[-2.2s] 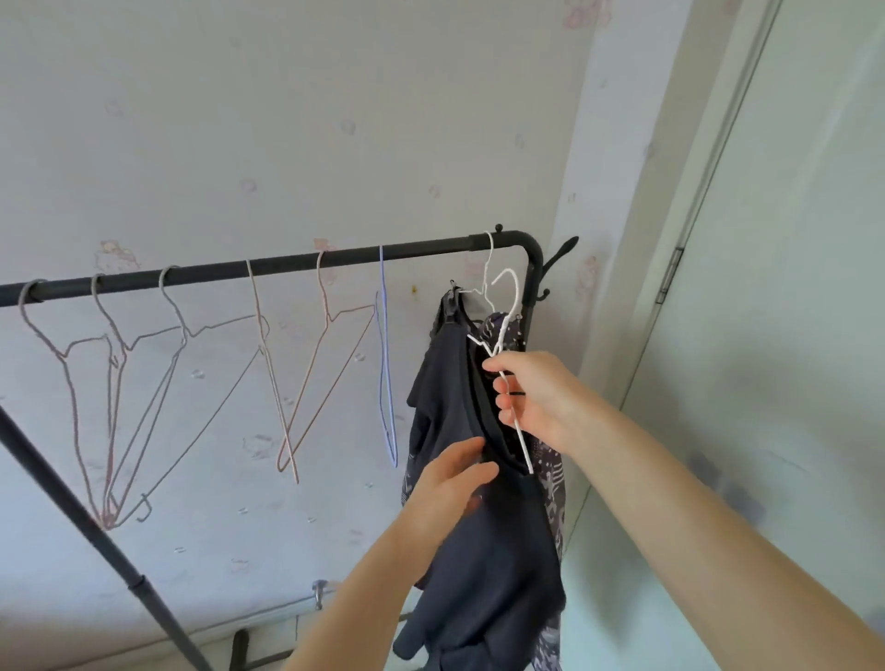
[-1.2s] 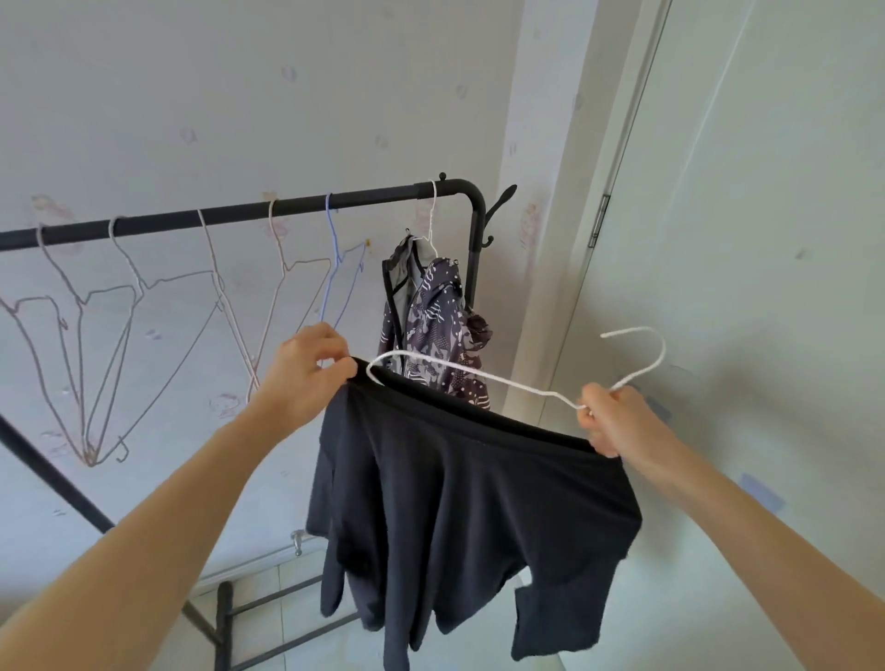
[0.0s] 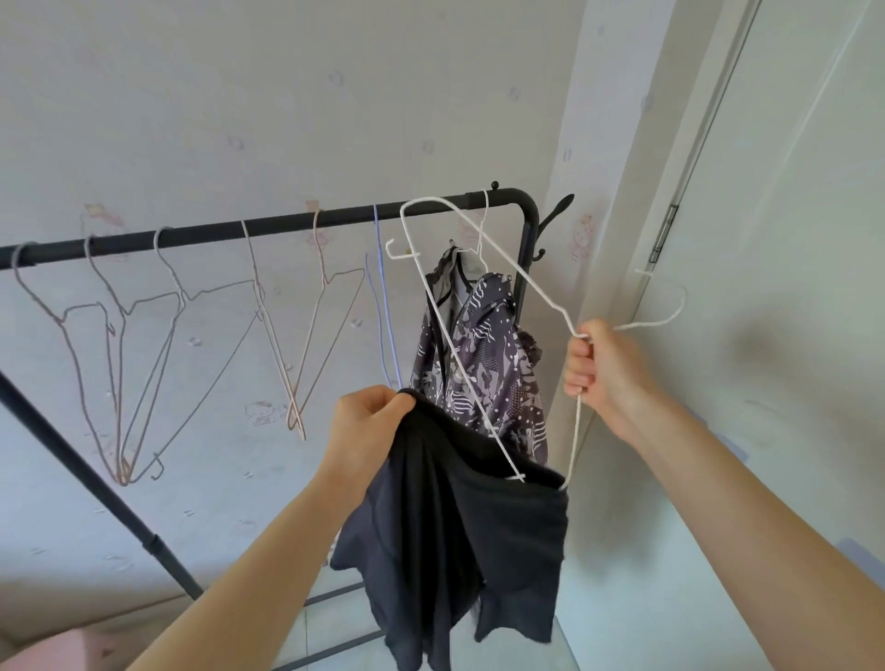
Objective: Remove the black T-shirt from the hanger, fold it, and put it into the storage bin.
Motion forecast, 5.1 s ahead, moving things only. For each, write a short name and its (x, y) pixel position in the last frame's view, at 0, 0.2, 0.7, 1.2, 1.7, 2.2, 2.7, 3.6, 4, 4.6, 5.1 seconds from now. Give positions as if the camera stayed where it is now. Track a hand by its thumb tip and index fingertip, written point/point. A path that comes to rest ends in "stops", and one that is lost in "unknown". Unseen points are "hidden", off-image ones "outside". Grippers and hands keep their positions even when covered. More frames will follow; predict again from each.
black T-shirt: (449, 533) (434, 514) (405, 466) (417, 476) (370, 527) outside hidden hidden hidden hidden hidden
white wire hanger: (512, 353) (513, 356) (454, 296) (460, 309) (476, 306) hidden hidden hidden hidden hidden hidden
left hand: (409, 397)/(406, 420) (418, 400)/(411, 423) (360, 378)/(355, 389) (339, 372)/(342, 387) (194, 411)/(213, 441) unknown
right hand: (578, 333)/(592, 352) (532, 298)/(546, 324) (439, 250)/(435, 247) (442, 263)/(449, 271) (324, 433)/(303, 419) outside unknown

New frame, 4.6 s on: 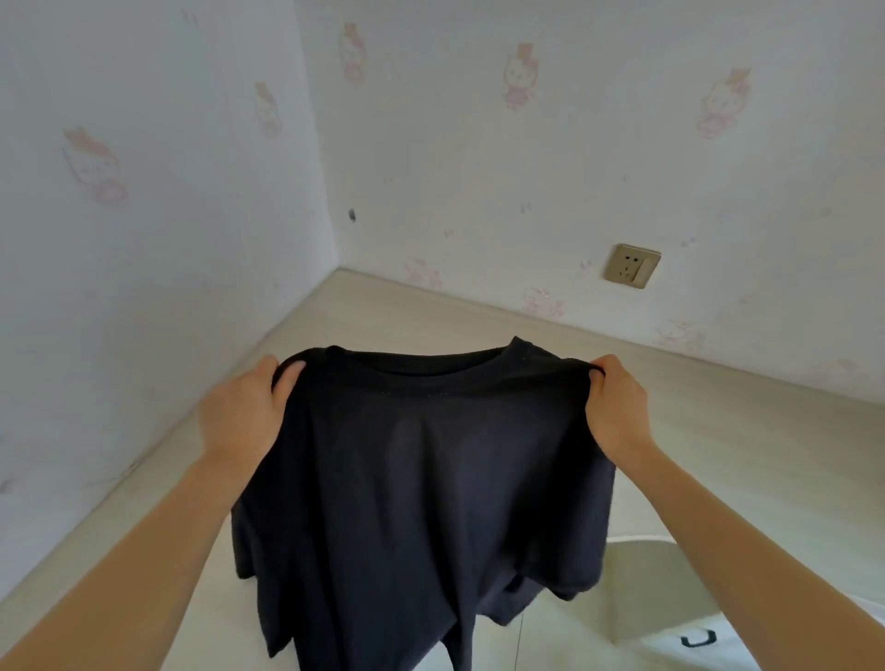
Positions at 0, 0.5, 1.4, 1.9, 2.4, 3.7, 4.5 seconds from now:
black T-shirt: (422, 512) (428, 422) (412, 405) (401, 435) (383, 428) (390, 418) (355, 428)
left hand: (296, 365)/(267, 391) (310, 331)/(298, 338) (373, 384)/(350, 366) (360, 415)/(343, 390) (449, 396)/(432, 387) (479, 391)/(479, 393) (416, 407)/(425, 419)
right hand: (603, 370)/(589, 374) (525, 316)/(534, 321) (466, 363)/(469, 353) (470, 400)/(465, 380) (510, 345)/(508, 339) (500, 315)/(501, 320) (424, 321)/(430, 321)

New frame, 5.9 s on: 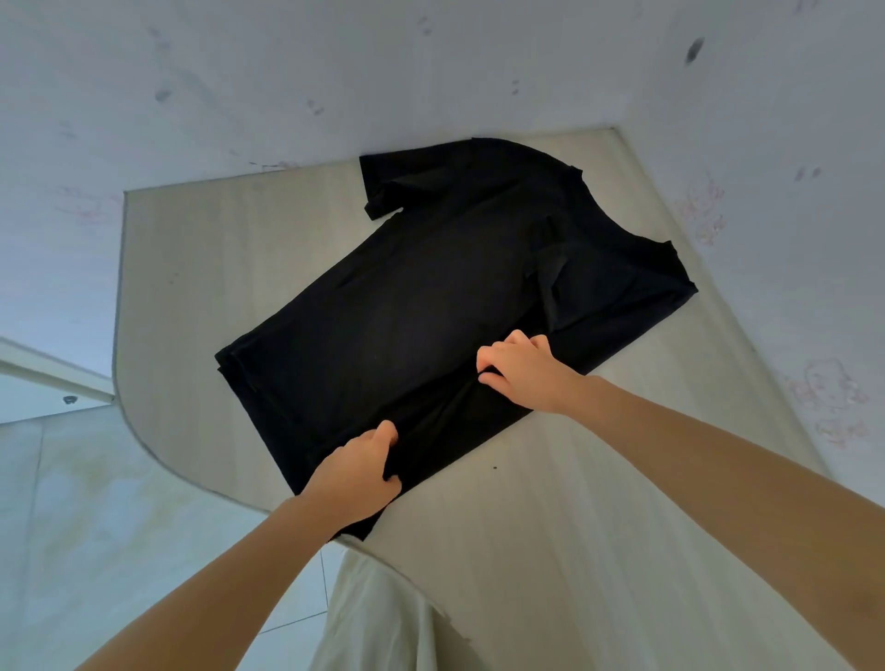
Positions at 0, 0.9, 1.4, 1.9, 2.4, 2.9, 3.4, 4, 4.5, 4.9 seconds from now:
black T-shirt: (429, 325) (422, 320) (428, 309) (442, 297) (446, 314) (449, 316) (453, 316) (461, 325) (460, 325) (445, 312)
left hand: (404, 467)/(395, 440) (333, 422)/(330, 411) (504, 330)/(482, 309) (549, 272)/(541, 275) (497, 230)/(469, 227) (416, 201)/(397, 193) (418, 179)/(385, 138) (488, 264)/(464, 223) (484, 229)/(480, 238) (497, 272)/(488, 291)
right hand: (478, 370)/(482, 371) (457, 336)/(453, 337) (629, 277)/(630, 256) (607, 255)/(607, 256) (579, 241)/(591, 216) (539, 163)/(547, 151) (491, 151)/(495, 151) (589, 242)/(572, 225) (522, 219)/(529, 211) (598, 261)/(593, 260)

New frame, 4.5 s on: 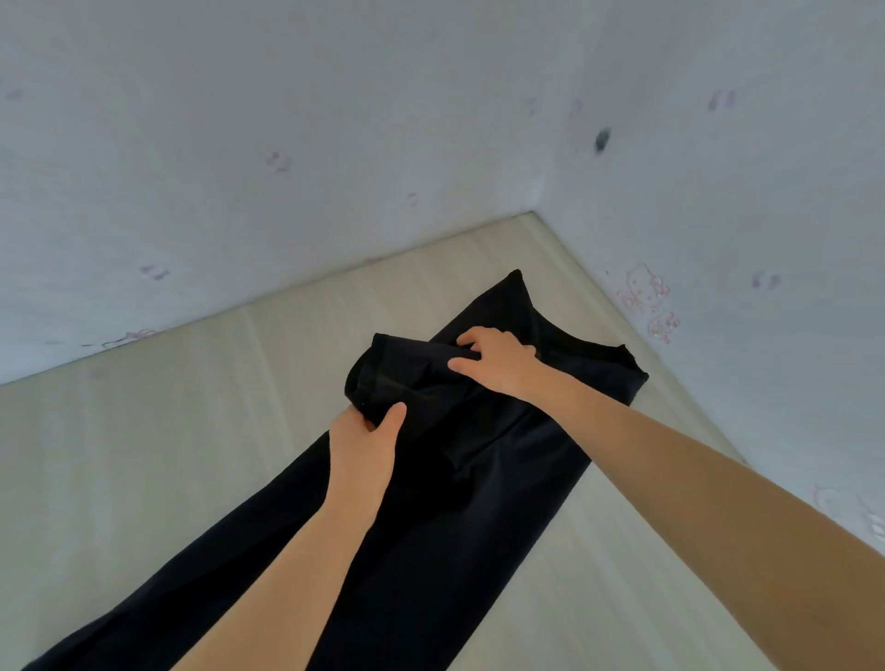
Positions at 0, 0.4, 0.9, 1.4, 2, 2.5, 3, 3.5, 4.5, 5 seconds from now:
black T-shirt: (394, 533) (371, 526) (363, 558) (351, 582) (323, 629) (334, 621) (333, 611) (290, 664) (432, 491) (416, 511)
left hand: (402, 402)/(399, 413) (429, 455)/(421, 485) (342, 538)/(341, 506) (109, 641)/(111, 590) outside outside/(137, 669) (157, 670)/(146, 651) outside (314, 489)/(305, 495) (238, 547)/(240, 530)
right hand: (451, 358)/(458, 339) (550, 402)/(544, 403) (525, 412)/(515, 371) (316, 541)/(291, 487) (356, 550)/(349, 537) outside/(402, 655) outside outside (509, 641)/(501, 637) outside

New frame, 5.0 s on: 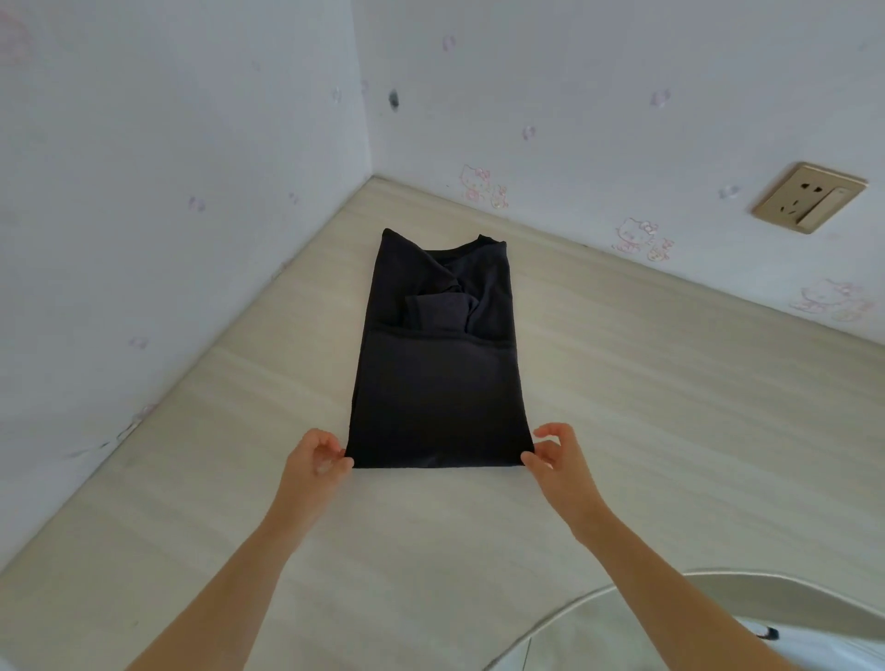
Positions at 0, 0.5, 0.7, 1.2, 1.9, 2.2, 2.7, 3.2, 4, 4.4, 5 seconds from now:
black T-shirt: (440, 360) (440, 435) (440, 512) (432, 485) (431, 477) (434, 489) (494, 624) outside outside outside outside
left hand: (347, 466)/(342, 454) (348, 509)/(348, 500) (334, 528)/(326, 539) (349, 392)/(343, 393) (335, 414)/(333, 429) (367, 451)/(364, 454) (409, 553)/(420, 549) outside outside outside outside
right hand: (527, 455)/(533, 438) (567, 503)/(557, 494) (596, 517)/(587, 513) (537, 387)/(529, 393) (524, 408)/(526, 417) (503, 448)/(507, 457) (587, 610)/(574, 597) outside outside outside outside

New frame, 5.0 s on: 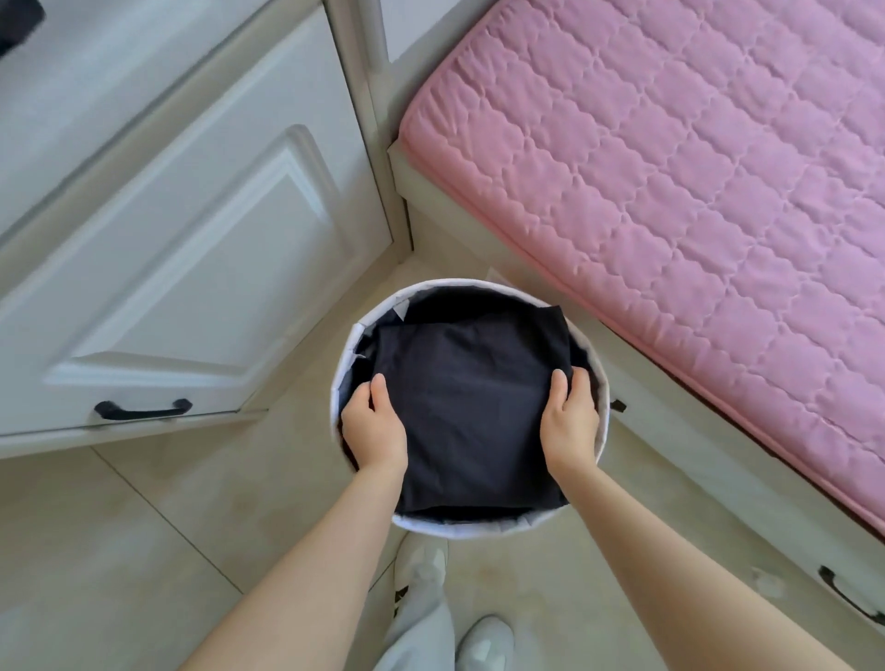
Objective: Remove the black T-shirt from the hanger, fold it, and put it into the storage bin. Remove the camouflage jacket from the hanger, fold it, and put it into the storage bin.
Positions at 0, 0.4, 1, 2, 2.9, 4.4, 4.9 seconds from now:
left hand: (374, 378)/(381, 414) (377, 376)/(392, 404) (389, 418)/(367, 387) unknown
right hand: (565, 373)/(556, 379) (553, 368)/(548, 365) (563, 398)/(580, 377) unknown

